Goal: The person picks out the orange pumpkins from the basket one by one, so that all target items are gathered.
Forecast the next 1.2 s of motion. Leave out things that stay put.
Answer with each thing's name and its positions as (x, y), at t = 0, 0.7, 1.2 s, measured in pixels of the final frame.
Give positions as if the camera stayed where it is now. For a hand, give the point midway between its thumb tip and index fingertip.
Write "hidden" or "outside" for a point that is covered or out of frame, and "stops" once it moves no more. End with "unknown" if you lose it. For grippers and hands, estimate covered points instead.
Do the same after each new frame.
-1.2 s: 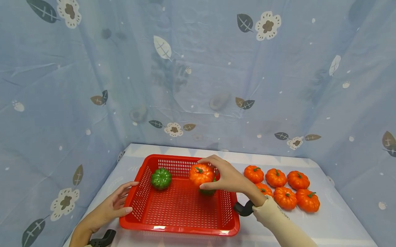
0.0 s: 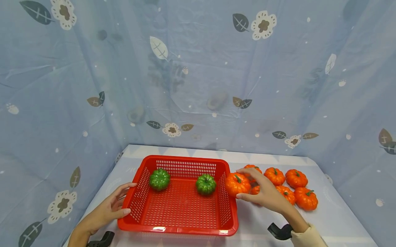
small orange pumpkin: (238, 185) (253, 197) (261, 208)
right hand: (236, 183) (252, 196) (259, 204)

